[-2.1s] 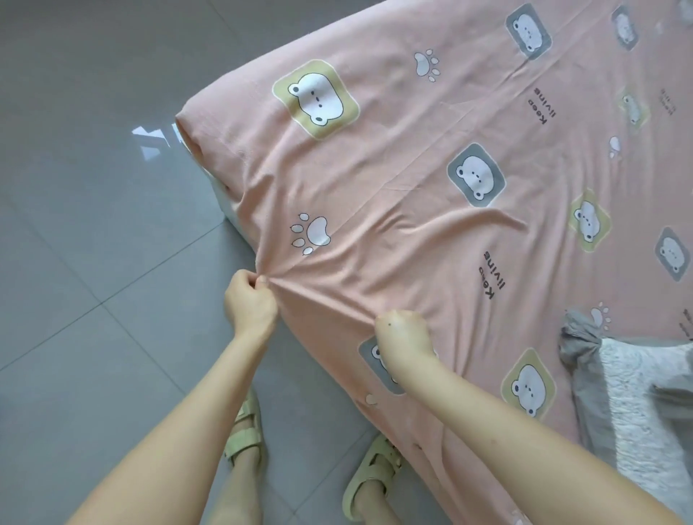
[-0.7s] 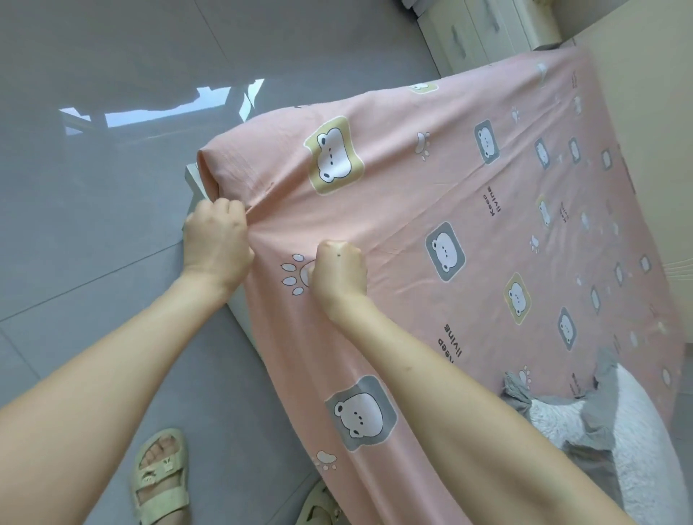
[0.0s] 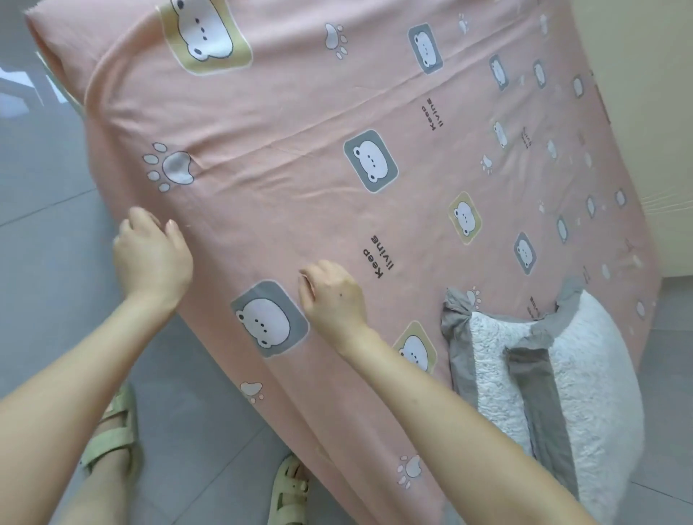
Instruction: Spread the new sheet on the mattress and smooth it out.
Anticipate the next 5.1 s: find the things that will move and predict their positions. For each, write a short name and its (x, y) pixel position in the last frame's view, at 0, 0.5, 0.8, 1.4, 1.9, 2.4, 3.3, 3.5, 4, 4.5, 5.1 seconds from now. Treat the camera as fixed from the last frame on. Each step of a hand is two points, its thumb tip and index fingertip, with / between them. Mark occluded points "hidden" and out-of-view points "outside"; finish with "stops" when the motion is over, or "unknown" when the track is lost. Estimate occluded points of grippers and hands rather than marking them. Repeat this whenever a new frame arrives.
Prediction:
pink bear-print bed sheet: (412, 206) (412, 206) (412, 206) (412, 206) (412, 206) outside outside outside outside outside outside
left hand: (166, 222)/(152, 226) (266, 453)/(271, 441) (272, 510)/(279, 495) outside outside outside outside outside outside outside outside
right hand: (310, 279)/(311, 286) (349, 420)/(343, 419) (383, 473)/(396, 475) outside outside outside outside outside outside outside outside

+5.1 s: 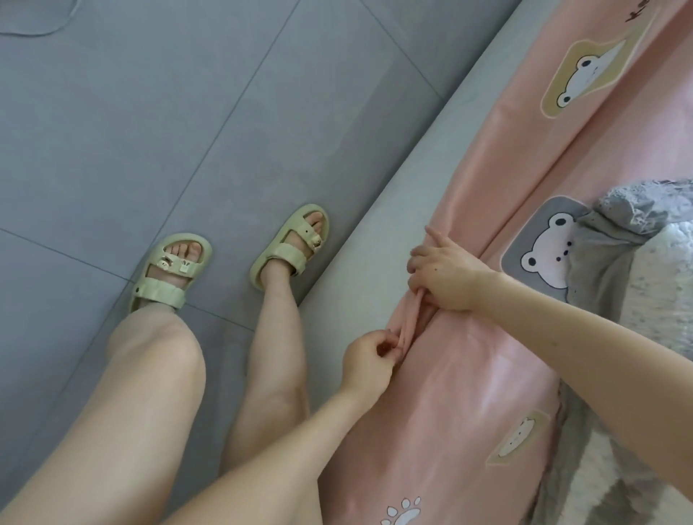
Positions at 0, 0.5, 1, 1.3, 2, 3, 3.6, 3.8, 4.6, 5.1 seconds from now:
pink bear-print bed sheet: (509, 303) (513, 298) (526, 305) (543, 258) (634, 146) (668, 134) outside outside outside outside
left hand: (398, 351)/(404, 347) (413, 337)/(426, 350) (433, 307)/(435, 327) (453, 241)/(488, 267) (530, 212)/(518, 210) (571, 151)/(571, 188) (576, 23)/(590, 72) outside/(613, 32) outside outside
right hand: (422, 286)/(407, 284) (447, 304)/(438, 313) (437, 313)/(442, 294) (466, 249)/(488, 262) (540, 142)/(526, 149) (631, 68)/(617, 92) (616, 78)/(608, 98) outside/(679, 47) outside outside

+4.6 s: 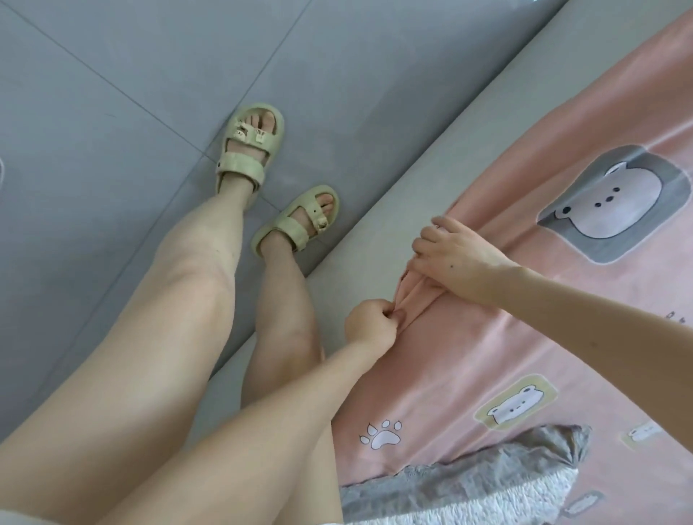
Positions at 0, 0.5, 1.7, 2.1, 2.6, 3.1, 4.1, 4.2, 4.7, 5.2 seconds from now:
pink bear-print bed sheet: (552, 314) (558, 309) (589, 341) (657, 346) outside outside outside outside outside outside
left hand: (399, 309)/(394, 327) (398, 313)/(404, 312) (427, 250)/(455, 290) (434, 256)/(434, 287) (560, 172)/(543, 164) (642, 120)/(631, 149) (634, 58)/(643, 106) outside/(675, 108) (689, 58)/(650, 132) outside
right hand: (455, 275)/(439, 274) (454, 296)/(452, 299) (452, 268)/(486, 258) (502, 205)/(527, 236) outside/(679, 100) outside outside outside outside outside

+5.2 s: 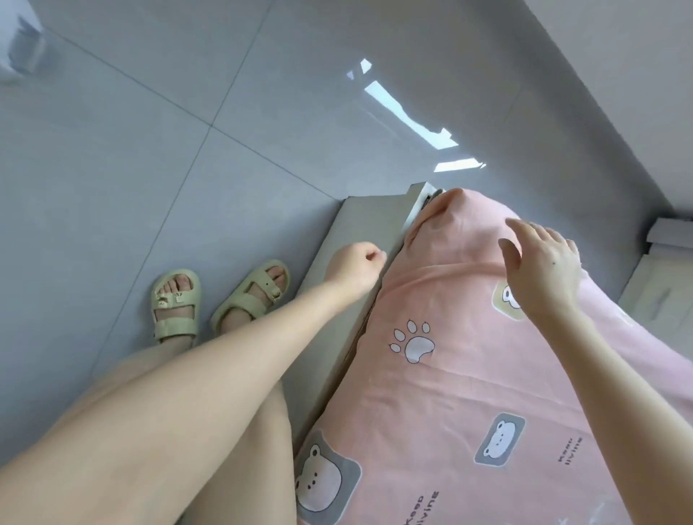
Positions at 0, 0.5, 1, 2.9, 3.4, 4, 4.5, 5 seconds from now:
pink bear-print bed sheet: (487, 390) (549, 344) (556, 338) (690, 464) (690, 464) (683, 442) (659, 418) (656, 408)
left hand: (380, 252)/(380, 268) (448, 207)/(434, 224) (429, 179)/(420, 188) (676, 295)/(666, 293) (674, 325)/(679, 320) (657, 348)/(664, 345) (634, 333)/(616, 317) (626, 335)/(638, 329)
right hand: (509, 240)/(512, 225) (525, 210)/(512, 231) (510, 193)/(510, 192) (619, 264)/(629, 264) unknown

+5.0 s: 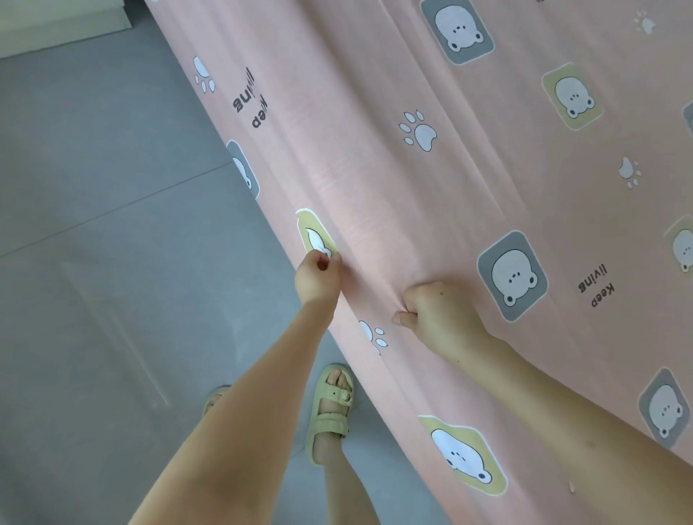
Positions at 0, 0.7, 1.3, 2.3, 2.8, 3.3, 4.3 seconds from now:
pink bear-print bed sheet: (476, 217) (514, 125) (435, 69) (435, 69) outside outside outside
left hand: (333, 254)/(327, 269) (275, 248)/(275, 254) outside outside unknown
right hand: (392, 307)/(424, 313) (396, 238)/(418, 247) outside outside unknown

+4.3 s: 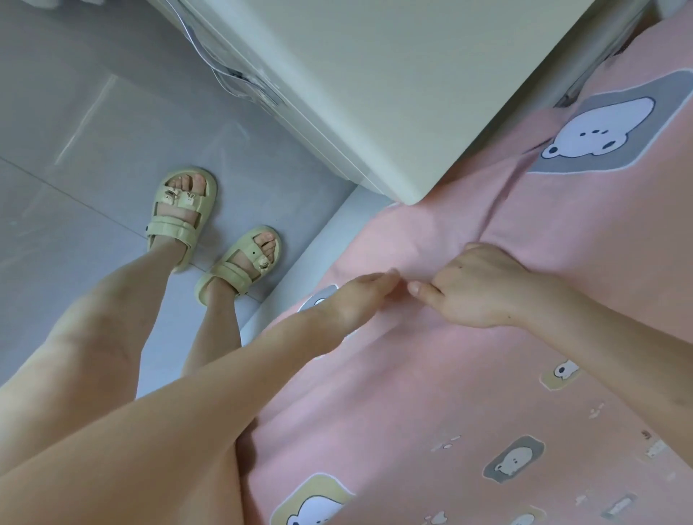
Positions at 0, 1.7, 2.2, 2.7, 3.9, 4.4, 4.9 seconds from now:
pink bear-print bed sheet: (498, 357) (556, 303) (553, 300) (510, 347) (415, 418) (414, 436) (336, 516)
left hand: (395, 266)/(413, 278) (457, 222)/(447, 273) (443, 227)/(432, 274) (301, 282)/(316, 310) (325, 343)/(349, 351) (244, 398)/(269, 422) (184, 437)/(187, 472)
right hand: (405, 280)/(449, 301) (485, 177)/(505, 206) (473, 161)/(493, 164) (365, 277)/(400, 308) (299, 332)/(330, 367) (295, 352)/(343, 345) (205, 459)/(258, 434)

